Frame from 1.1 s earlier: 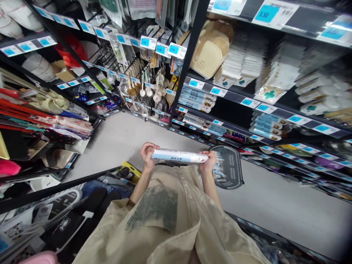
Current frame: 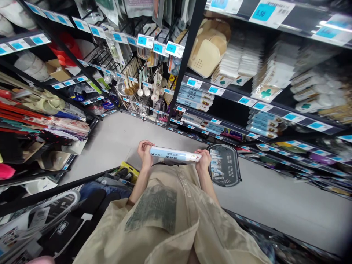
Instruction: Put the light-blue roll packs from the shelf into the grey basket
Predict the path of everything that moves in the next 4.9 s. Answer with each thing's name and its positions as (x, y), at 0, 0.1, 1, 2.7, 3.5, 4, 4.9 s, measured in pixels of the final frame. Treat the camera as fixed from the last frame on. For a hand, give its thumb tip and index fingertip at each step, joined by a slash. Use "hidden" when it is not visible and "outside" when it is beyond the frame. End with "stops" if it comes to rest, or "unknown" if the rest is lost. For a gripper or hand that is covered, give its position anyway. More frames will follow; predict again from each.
light-blue roll pack: (175, 155) (175, 155) (176, 156) (191, 146) (179, 152) (179, 153) (181, 146)
right hand: (200, 151)/(203, 152) (200, 151)/(203, 152) (199, 155)/(202, 153) (213, 155)/(210, 156) (211, 152)/(205, 152) (212, 150)/(203, 153) (208, 149)/(205, 147)

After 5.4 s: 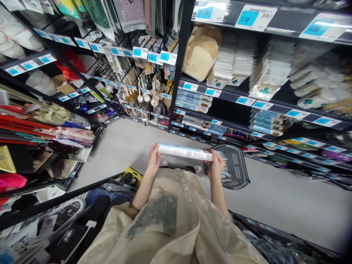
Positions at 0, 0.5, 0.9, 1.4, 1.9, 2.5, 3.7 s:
light-blue roll pack: (184, 153) (183, 153) (182, 154) (180, 158) (180, 161) (174, 165) (201, 108)
left hand: (158, 144)/(158, 144) (157, 148)/(155, 146) (156, 149)/(154, 146) (155, 148)/(151, 147) (153, 154)/(151, 149) (152, 153)/(152, 150) (166, 182)/(165, 182)
right hand: (213, 151)/(210, 150) (210, 151)/(208, 150) (208, 153)/(207, 150) (207, 155)/(207, 154) (209, 158)/(212, 158) (193, 172)/(193, 173) (211, 123)/(217, 118)

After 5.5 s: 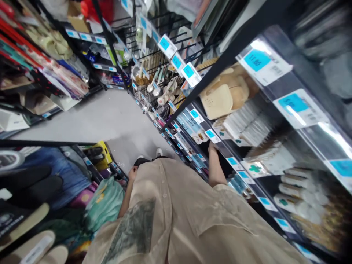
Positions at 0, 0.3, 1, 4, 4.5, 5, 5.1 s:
light-blue roll pack: hidden hidden hidden (193, 198) (193, 194) (192, 188) (189, 182)
left hand: (137, 168)/(139, 168) (127, 167)/(130, 168) (129, 166)/(129, 168) unknown

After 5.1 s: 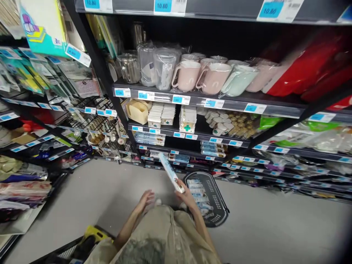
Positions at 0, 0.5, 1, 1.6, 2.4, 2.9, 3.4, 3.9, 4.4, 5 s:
light-blue roll pack: (171, 173) (163, 191) (171, 192) (167, 190) (162, 189) (166, 189) (160, 192) (158, 191) (156, 194) (170, 199)
left hand: (151, 189)/(152, 191) (141, 177)/(142, 179) (152, 180)/(150, 181) (148, 180)/(146, 181) (141, 181)/(139, 179) (143, 179)/(141, 179) (140, 180)/(137, 177) (137, 178)/(133, 178) (138, 180)/(134, 177) (159, 197)/(159, 191)
right hand: (175, 191)/(175, 180) (180, 201)/(181, 192) (198, 190)/(194, 191) (192, 188)/(191, 190) (184, 187)/(185, 189) (186, 193)/(189, 187) (181, 189)/(180, 195) (174, 199)/(179, 192) (174, 191)/(174, 199) (188, 200)/(187, 199)

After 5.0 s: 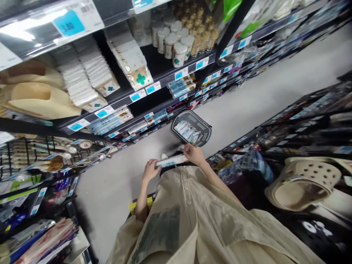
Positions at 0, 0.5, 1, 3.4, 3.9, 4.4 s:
light-blue roll pack: (172, 161) (179, 152) (175, 135) hidden (146, 79) hidden
left hand: (162, 166)/(159, 162) (182, 156)/(185, 147) (178, 139)/(177, 131) unknown
right hand: (185, 151)/(184, 149) (195, 141)/(193, 140) (211, 138)/(209, 137) (181, 160)/(180, 162) stops

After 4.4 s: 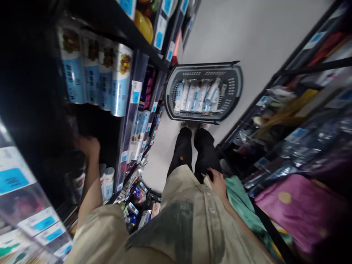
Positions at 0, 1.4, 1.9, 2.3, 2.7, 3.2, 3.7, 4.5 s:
light-blue roll pack: (178, 97) (180, 97) (195, 146) (219, 142) (218, 152) (216, 190) (227, 185) (262, 231)
left hand: (105, 139)/(112, 137) (183, 111)/(175, 106) (201, 154)/(196, 144) (226, 168)/(210, 138) (266, 215)/(245, 164) (177, 218)/(156, 171) (145, 226)/(155, 199) outside/(160, 233)
right hand: (207, 174)/(206, 169) (213, 180)/(212, 174) (238, 174)/(234, 172) (240, 173)/(232, 151) (236, 189)/(236, 169) (298, 231)/(278, 189) outside/(319, 164) unknown

